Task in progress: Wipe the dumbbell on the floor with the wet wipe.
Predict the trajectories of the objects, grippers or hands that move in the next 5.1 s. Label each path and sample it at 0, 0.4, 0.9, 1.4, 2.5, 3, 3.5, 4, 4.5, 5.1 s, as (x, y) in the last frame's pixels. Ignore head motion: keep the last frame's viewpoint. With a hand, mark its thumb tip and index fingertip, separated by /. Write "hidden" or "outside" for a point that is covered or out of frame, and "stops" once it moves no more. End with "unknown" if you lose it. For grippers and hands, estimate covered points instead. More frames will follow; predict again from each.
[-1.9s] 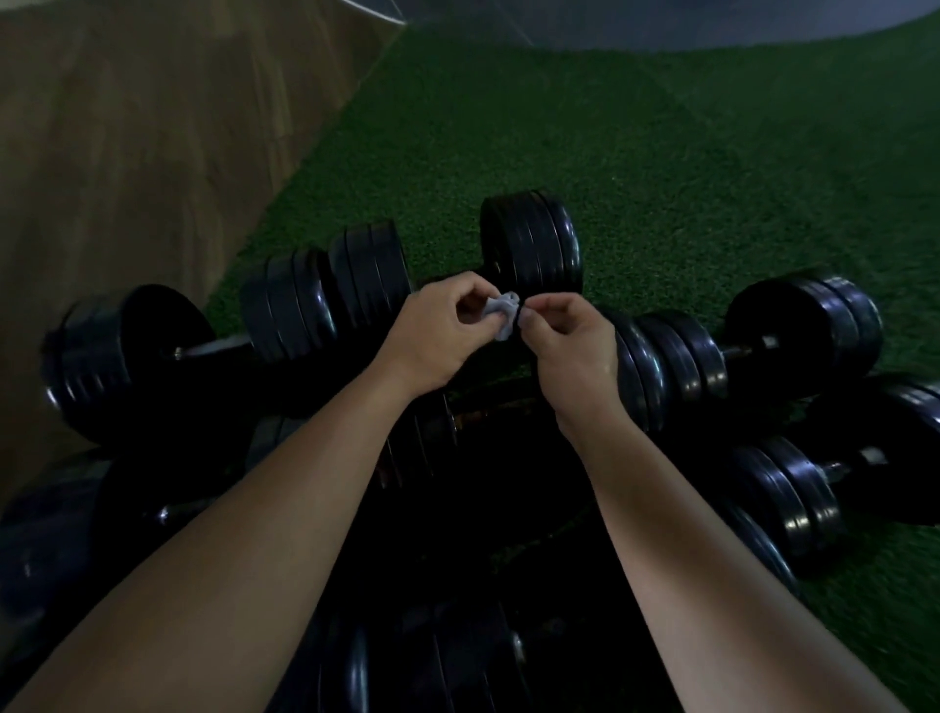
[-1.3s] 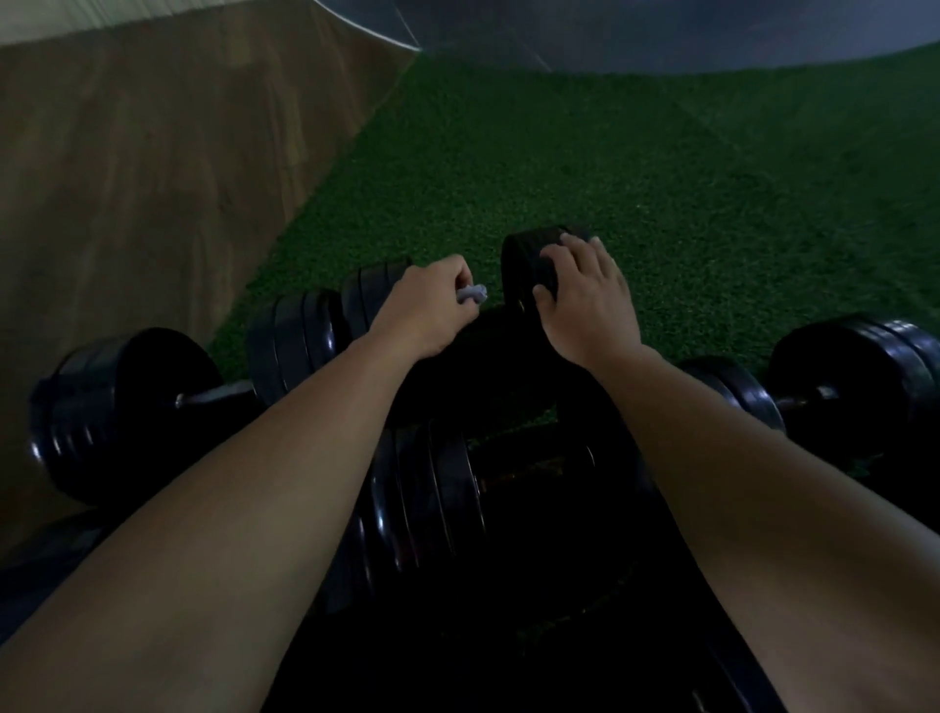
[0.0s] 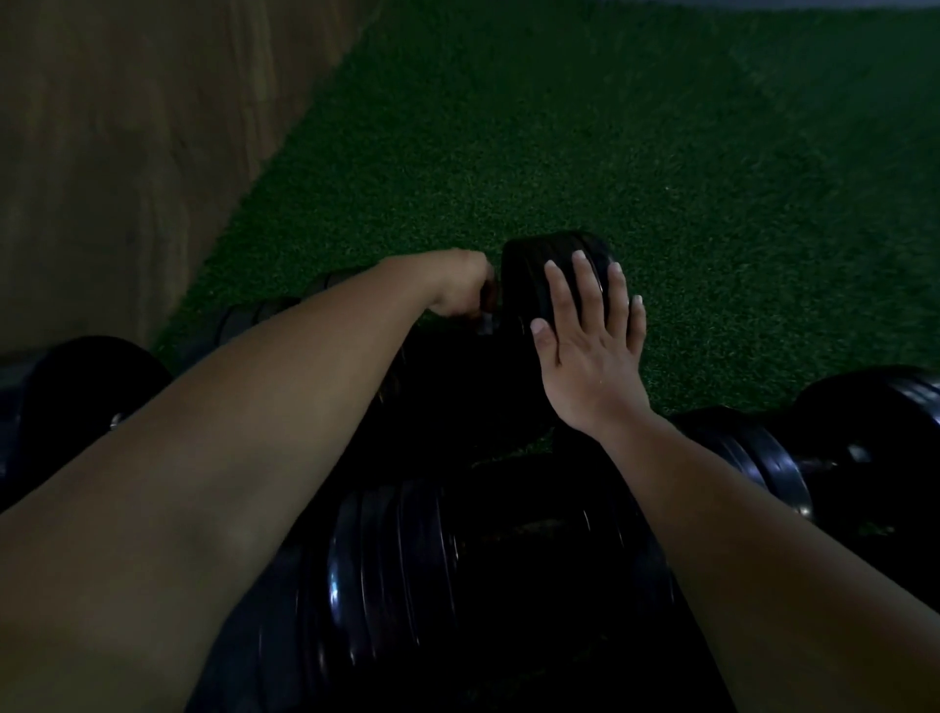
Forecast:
small crumpled white wet wipe: (486, 319) (504, 318) (443, 336) (486, 325) (445, 358) (438, 359) (471, 353) (507, 343) (504, 354) (440, 327)
left hand: (480, 322)/(479, 316) (500, 310)/(492, 309) (422, 323)/(435, 321) (477, 316)/(473, 313) (444, 354)/(456, 353) (436, 346)/(444, 355) (475, 341)/(470, 344) (516, 343)/(509, 343) (482, 360)/(493, 360) (413, 306)/(425, 306)

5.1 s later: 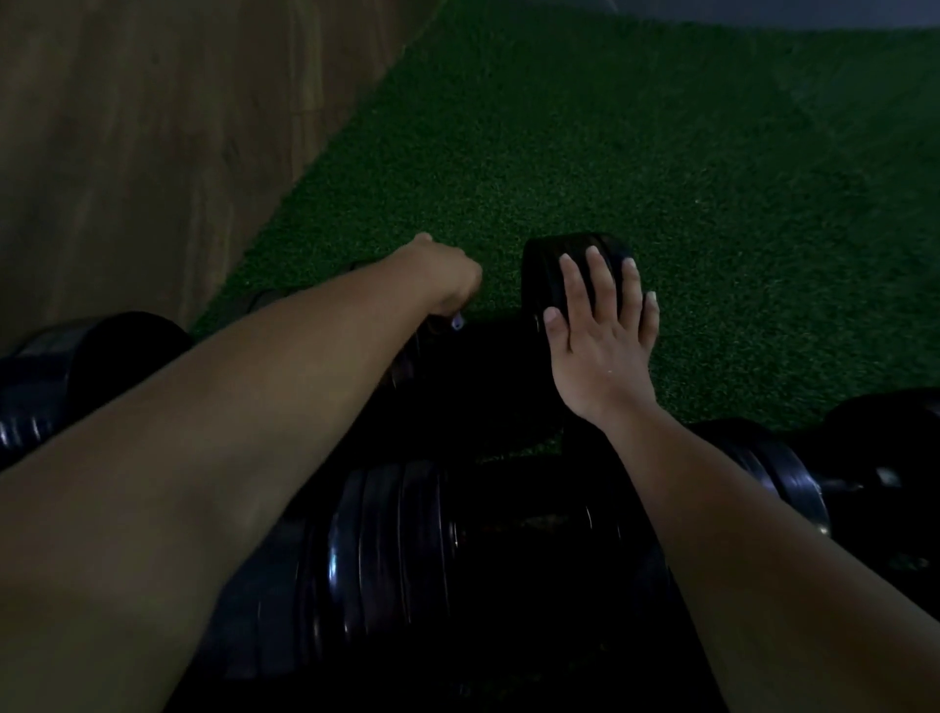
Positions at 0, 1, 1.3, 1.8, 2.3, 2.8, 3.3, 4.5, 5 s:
small crumpled white wet wipe: (457, 320) (468, 310) (510, 306) (502, 314) (488, 305) (581, 401) outside outside outside
left hand: (432, 299)/(444, 300) (468, 297)/(467, 296) (500, 296)/(501, 303) (491, 305)/(496, 310) (488, 303)/(485, 309) (596, 392)/(588, 396) outside outside outside
right hand: (556, 308)/(571, 256) (556, 306)/(571, 254) (555, 306)/(570, 254) (554, 305)/(569, 255) (554, 307)/(568, 256) (673, 432)/(651, 435) outside outside outside

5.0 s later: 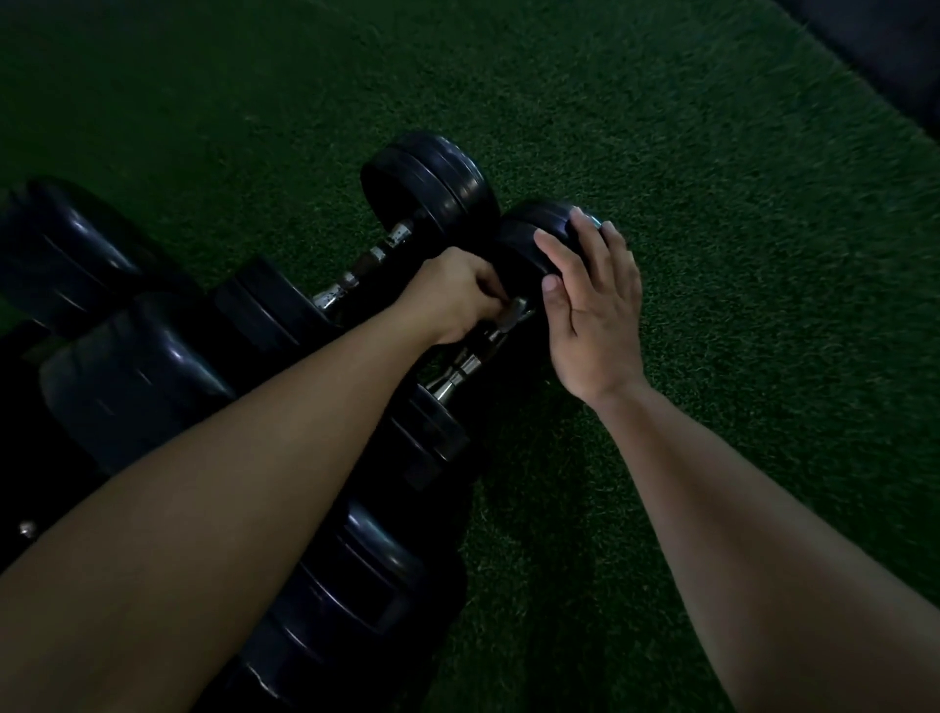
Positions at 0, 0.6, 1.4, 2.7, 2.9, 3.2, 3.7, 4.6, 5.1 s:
small crumpled white wet wipe: (513, 313) (461, 366) (488, 330) (493, 348) (493, 358) (507, 364) (504, 351) (508, 340) (487, 362)
left hand: (513, 318)/(506, 306) (465, 372)/(452, 357) (488, 330)/(476, 324) (486, 351)/(487, 340) (489, 359)/(493, 353) (457, 343)/(469, 334) (447, 335)/(441, 344) (441, 332)/(442, 351) (440, 333)/(442, 353)
right hand: (554, 275)/(542, 233) (552, 275)/(543, 235) (555, 274)/(544, 234) (510, 343)/(509, 340) (505, 347)/(493, 348) (507, 354)/(513, 352) (515, 340)/(507, 340) (515, 322)/(513, 319) (493, 346)/(496, 350)

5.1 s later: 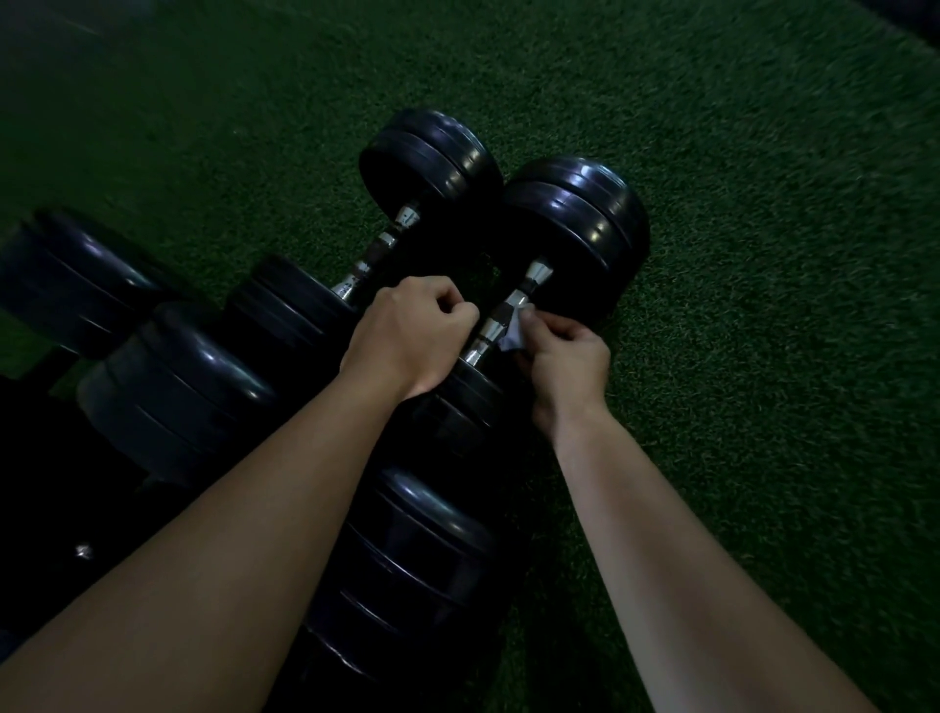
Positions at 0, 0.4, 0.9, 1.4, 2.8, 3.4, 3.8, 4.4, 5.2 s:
small crumpled white wet wipe: (513, 331) (494, 355) (519, 332) (540, 297) (489, 305) (472, 338) (480, 336) (518, 327) (520, 296)
right hand: (518, 314)/(520, 318) (480, 363)/(491, 363) (511, 330)/(516, 323) (536, 292)/(529, 284) (497, 311)/(494, 300) (478, 357)/(463, 348) (493, 360)/(473, 341) (514, 328)/(516, 321) (520, 291)/(522, 296)

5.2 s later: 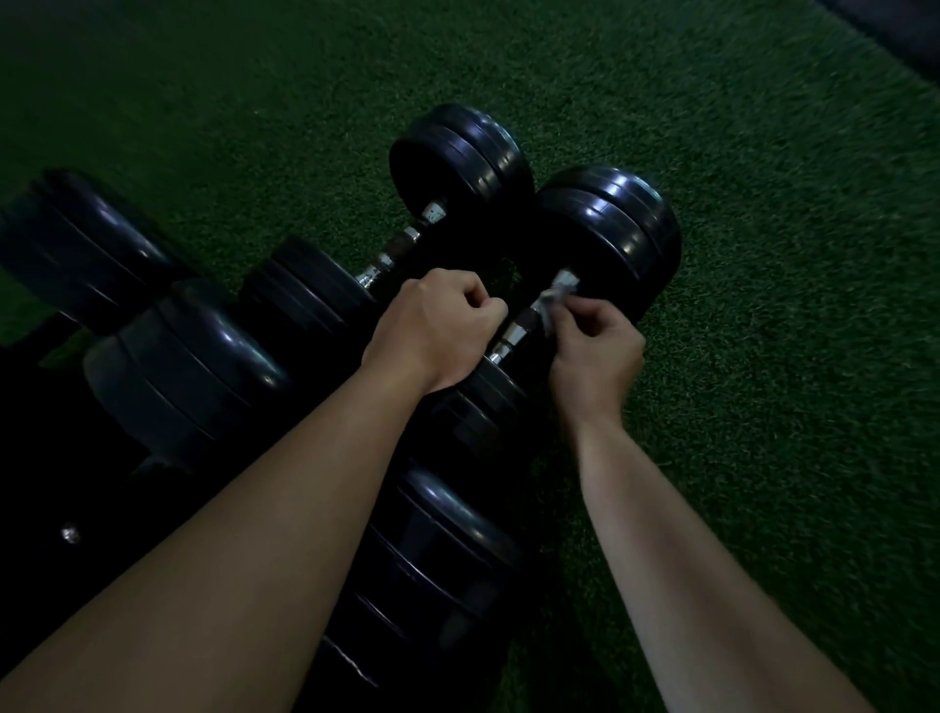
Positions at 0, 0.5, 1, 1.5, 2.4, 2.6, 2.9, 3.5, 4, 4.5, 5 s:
small crumpled white wet wipe: (549, 304) (516, 302) (507, 327) (556, 371) (408, 170) (393, 190) (419, 210) (403, 222) (403, 217) (368, 265) (366, 256)
left hand: (494, 299)/(493, 322) (495, 296)/(492, 321) (494, 296)/(492, 318) (499, 300)/(498, 316) (415, 161)/(396, 174) (400, 188)/(382, 186) (418, 207)/(415, 203) (414, 221)/(408, 215) (413, 213)/(410, 209) (373, 272)/(369, 262) (370, 255)/(371, 248)
right hand: (550, 299)/(552, 304) (531, 303)/(514, 301) (511, 362)/(493, 339) (568, 379)/(561, 361) (445, 150)/(439, 155) (446, 129)/(443, 116) (430, 142)/(428, 113) stops

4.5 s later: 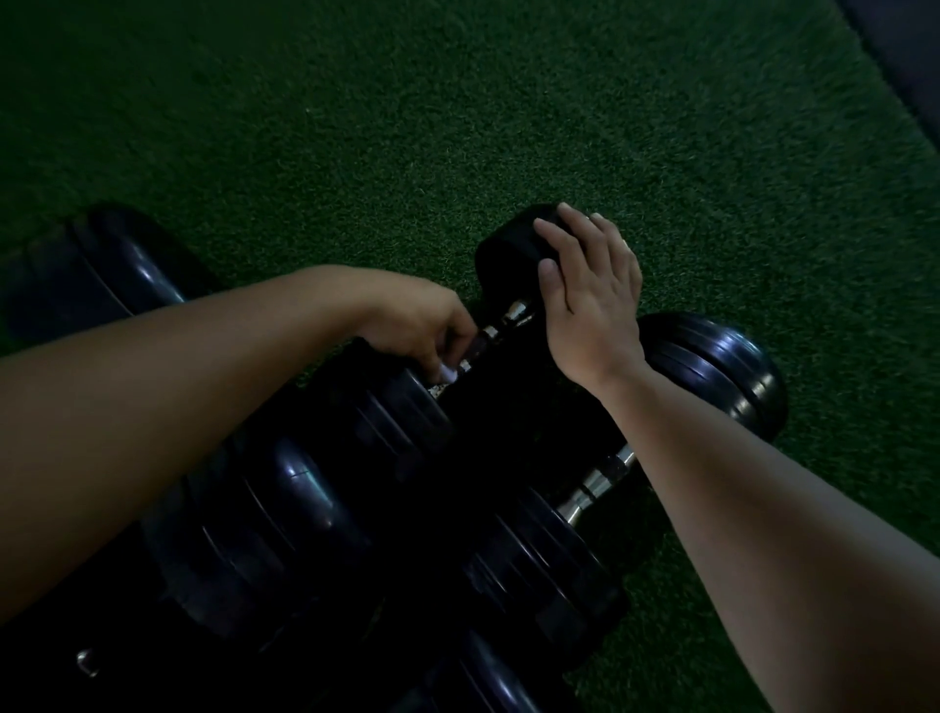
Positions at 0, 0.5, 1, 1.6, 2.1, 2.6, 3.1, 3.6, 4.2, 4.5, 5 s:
small crumpled white wet wipe: (446, 373) (444, 359) (477, 328) (454, 364) (468, 350) (507, 341) (517, 369) (523, 337) (491, 365) (470, 376) (449, 386)
left hand: (451, 383)/(447, 369) (448, 359)/(450, 351) (490, 326)/(481, 323) (453, 369)/(453, 362) (474, 350)/(469, 340) (495, 343)/(503, 333) (442, 354)/(431, 336) (441, 366)/(423, 359) (443, 366)/(421, 349) (452, 365)/(426, 349) (447, 340)/(414, 322)
right hand: (549, 261)/(543, 223) (549, 259)/(544, 223) (549, 259)/(544, 223) (548, 258)/(545, 221) (547, 260)/(546, 221) (514, 351)/(511, 336) (507, 363)/(514, 372) (526, 332)/(521, 330) (487, 363)/(486, 358) (458, 382)/(448, 379) (434, 391)/(434, 389)

